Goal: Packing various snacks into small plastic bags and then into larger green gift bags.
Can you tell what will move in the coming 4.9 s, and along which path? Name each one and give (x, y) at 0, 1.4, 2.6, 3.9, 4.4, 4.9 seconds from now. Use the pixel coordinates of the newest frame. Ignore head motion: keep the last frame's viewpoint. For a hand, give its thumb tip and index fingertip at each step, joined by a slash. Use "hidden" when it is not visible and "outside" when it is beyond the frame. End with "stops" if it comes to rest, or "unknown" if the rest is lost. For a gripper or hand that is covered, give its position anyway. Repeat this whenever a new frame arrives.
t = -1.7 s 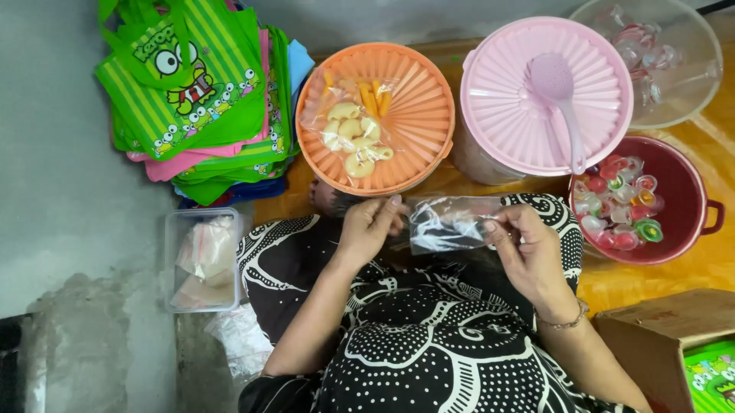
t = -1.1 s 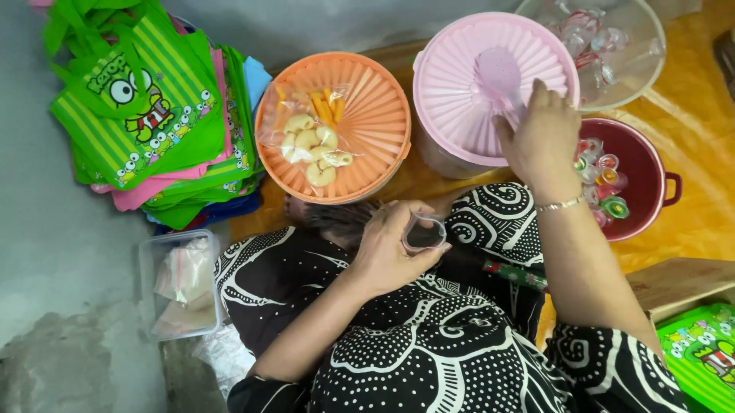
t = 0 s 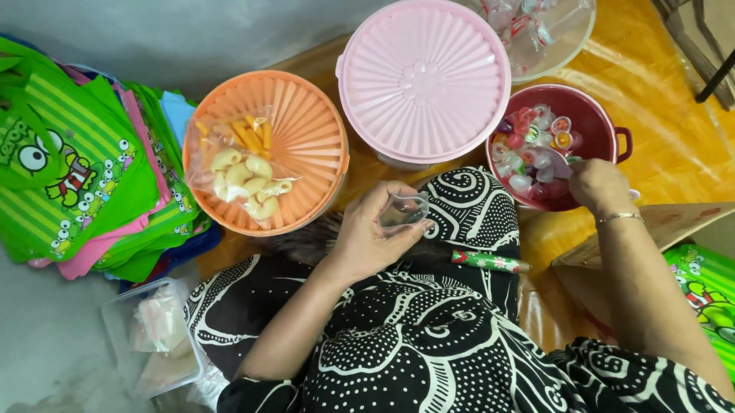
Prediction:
small clear plastic bag: (404, 211) (416, 209) (447, 187) (448, 71) (445, 75) (439, 97)
lilac plastic rice paddle: (566, 168) (565, 148) (575, 137) (508, 32) (488, 20) (452, 58)
green jelly cup: hidden (532, 118) (548, 110) (444, 51) (435, 66) (440, 89)
clear white jelly cup: hidden (539, 134) (545, 126) (462, 70) (453, 75) hidden
left hand: (429, 229)/(417, 198) (437, 226)/(428, 201) (468, 208)/(459, 176) (471, 92)/(436, 30) (473, 90)/(435, 46) (466, 97)/(436, 62)
right hand: (581, 183)/(570, 182) (572, 157)/(569, 152) (585, 146)/(583, 141) (535, 25)/(550, 53) (477, 64)/(514, 34) (449, 91)/(462, 74)

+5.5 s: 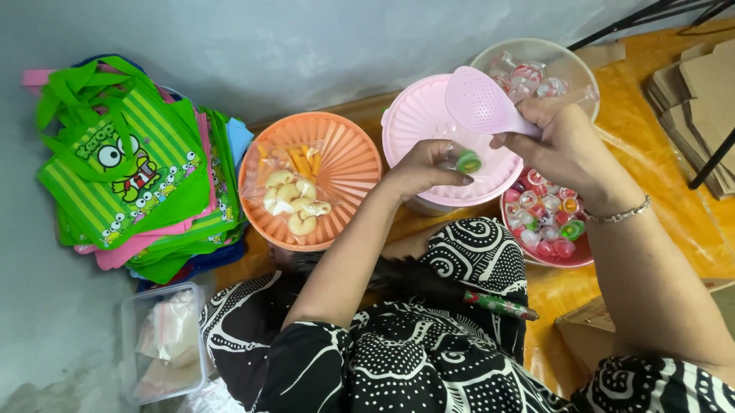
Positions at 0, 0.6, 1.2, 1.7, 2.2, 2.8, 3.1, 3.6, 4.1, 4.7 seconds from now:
small clear plastic bag: (462, 157) (464, 159) (449, 145) (440, 149) (442, 140) (466, 157) (460, 143) (468, 137) (478, 148) (464, 165)
lilac plastic rice paddle: (502, 114) (501, 125) (580, 203) (559, 222) (593, 209) (589, 164) (573, 152) (557, 155) (578, 155) (524, 152)
green jelly cup: (467, 163) (449, 164) (440, 157) (431, 162) (440, 154) (459, 170) (460, 163) (465, 162) (469, 162) hidden
red jelly cup: hidden hidden (562, 216) (538, 222) (580, 212) (577, 171) (558, 159) (540, 162) (564, 161) (509, 159)
left hand: (467, 185)/(472, 160) (476, 167)/(458, 154) (473, 158)/(445, 132) (458, 158)/(440, 129) (475, 152)/(427, 119) (469, 162)/(470, 148) (472, 148)/(442, 151) (485, 165)/(453, 118) (463, 145)/(468, 149) (475, 200)/(452, 141)
right hand: (496, 146)/(500, 145) (500, 156)/(508, 155) (592, 212)/(587, 204) (569, 225)/(567, 228) (606, 215)/(603, 218) (607, 163)/(601, 160) (593, 147)/(581, 152) (578, 152)/(570, 160) (598, 151)/(587, 156) (541, 150)/(535, 161)

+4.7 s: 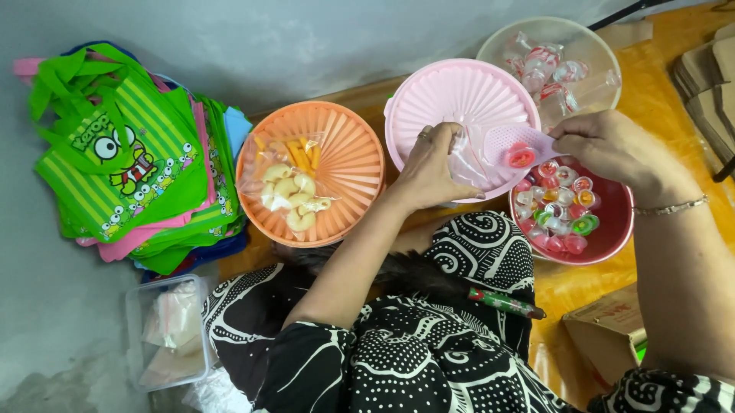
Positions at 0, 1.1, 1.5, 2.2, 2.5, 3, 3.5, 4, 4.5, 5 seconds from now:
small clear plastic bag: (472, 161) (496, 149) (498, 139) (477, 149) (479, 149) (482, 154) (492, 162) (477, 190) (421, 187) (449, 191)
lilac plastic rice paddle: (537, 148) (524, 141) (519, 131) (540, 117) (507, 126) (502, 122) (518, 119) (539, 154) (596, 198) (586, 191)
green jelly cup: hidden hidden hidden (473, 172) (476, 162) (485, 158) (497, 154) (440, 174) (390, 190) (414, 193)
red jelly cup: (520, 156) (513, 141) (505, 135) (470, 138) (476, 138) (481, 149) (489, 169) (461, 197) (416, 203) (442, 206)
left hand: (483, 198)/(460, 135) (500, 180)/(483, 120) (521, 171)/(493, 102) (484, 139)/(476, 123) (480, 136)/(472, 123) (484, 147)/(472, 142) (474, 123)/(462, 136) (452, 198)/(471, 182) (410, 209)/(414, 183) (412, 195)/(439, 181)
right hand: (556, 146)/(549, 158) (539, 140)/(531, 149) (537, 128)/(547, 138) (552, 126)/(569, 125) (488, 149)/(492, 139) (506, 144)/(505, 125) (518, 144)/(528, 156) (527, 177)/(521, 144) (611, 208)/(608, 196) (599, 201)/(600, 189)

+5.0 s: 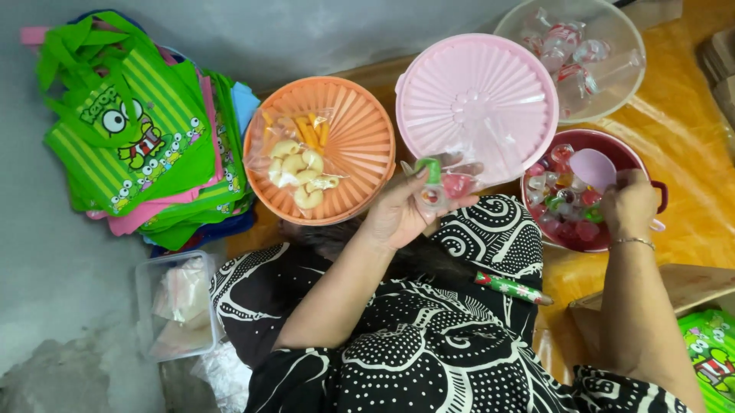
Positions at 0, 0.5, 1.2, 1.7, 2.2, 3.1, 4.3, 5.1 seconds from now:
small clear plastic bag: (465, 170) (465, 176) (443, 181) (455, 188) (474, 195) (470, 193) (469, 195) (463, 199)
lilac plastic rice paddle: (603, 178) (617, 179) (614, 164) (642, 184) (599, 228) (595, 214) (599, 212) (586, 227)
green jelly cup: (428, 171) (418, 183) (401, 184) (415, 188) (436, 196) (430, 193) stops
clear white jelly cup: (431, 198) (420, 204) (407, 212) (417, 214) (435, 219) (431, 217) stops
red jelly cup: (457, 185) (450, 197) (428, 198) (441, 204) (463, 211) (458, 208) (457, 213) (452, 214)
purple jelly cup: hidden hidden hidden hidden (577, 224) (577, 224) (577, 224) (561, 228)
left hand: (426, 173)/(455, 159) (433, 213)/(446, 184) (401, 185)/(436, 166) (413, 186)/(452, 173) (427, 196)/(467, 177) (421, 193)/(465, 178) stops
right hand: (617, 188)/(618, 175) (629, 193)/(628, 182) (621, 178)/(622, 167) (665, 186)/(661, 185) (593, 225)/(621, 234) (594, 228)/(586, 217) (606, 219)/(609, 214) (597, 230)/(597, 225)

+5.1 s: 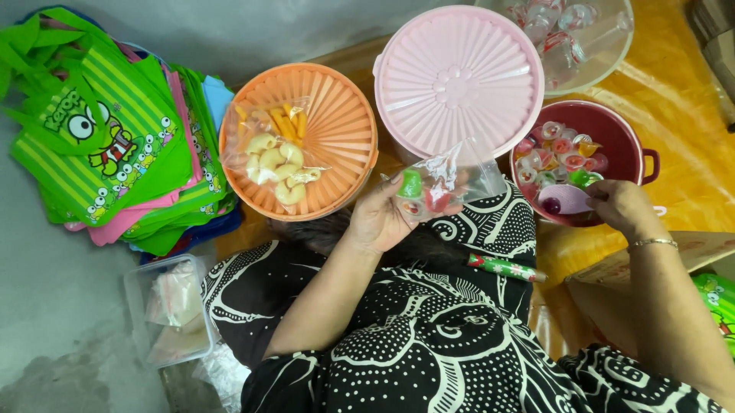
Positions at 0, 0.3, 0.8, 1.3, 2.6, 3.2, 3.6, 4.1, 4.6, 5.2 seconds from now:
small clear plastic bag: (448, 184) (446, 182) (452, 184) (446, 186) (479, 120) (479, 116) (476, 111) (484, 95) (460, 113) (462, 104)
lilac plastic rice paddle: (578, 201) (578, 201) (602, 158) (506, 173) (576, 184) (564, 181) (575, 161) (533, 78) (467, 77) (490, 91)
green jelly cup: (410, 184) (408, 182) (412, 176) (405, 178) hidden (464, 131) (460, 131) (455, 131) (450, 130) (454, 124)
red jelly cup: (438, 201) (436, 200) (439, 196) (434, 201) hidden hidden hidden hidden (451, 115) hidden
purple jelly cup: (551, 205) (554, 199) (571, 157) (463, 186) (559, 179) (546, 179) (552, 158) (507, 72) (445, 112) (444, 114)
left hand: (404, 175)/(451, 165) (402, 174)/(447, 165) (421, 178)/(446, 164) (418, 180)/(438, 176) (490, 134)/(473, 98) (470, 104)/(482, 81) (486, 105)/(460, 124) (479, 102)/(473, 96) (465, 94)/(462, 82) (458, 83)/(461, 70)
right hand: (589, 203)/(589, 198) (588, 201)/(583, 196) (621, 153)/(613, 145) (551, 147)/(532, 155) (590, 179)/(587, 180) (581, 178)/(578, 175) (600, 152)/(592, 149) (570, 68)/(561, 69) (521, 67)/(533, 59) (516, 97)/(522, 68)

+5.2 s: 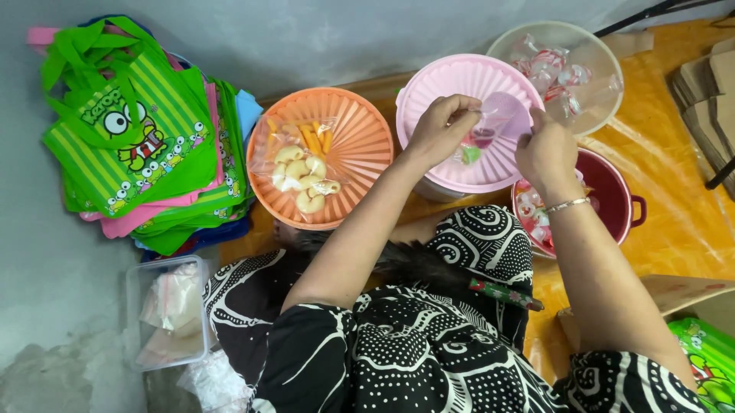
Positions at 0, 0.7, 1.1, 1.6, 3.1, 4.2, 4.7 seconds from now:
small clear plastic bag: (479, 137) (478, 135) (485, 122) (478, 157) (463, 170) stops
lilac plastic rice paddle: (516, 124) (492, 125) stops
green jelly cup: (471, 154) (474, 158) (492, 138) (480, 177) (451, 192) (465, 186) (465, 186)
purple jelly cup: (482, 137) (485, 138) (489, 118) (475, 150) (462, 181) (466, 173) (463, 174)
left hand: (478, 117)/(480, 107) (476, 148)/(461, 113) (484, 141)/(474, 103) (482, 160)/(486, 126) (461, 147)/(468, 146) (457, 156)/(461, 144) (460, 154)/(462, 148)
right hand: (525, 137)/(530, 112) (496, 125)/(496, 114) (507, 119)/(504, 113) (486, 152)/(494, 144) (478, 161)/(481, 154) (487, 150)/(489, 149) (471, 152)/(474, 147)

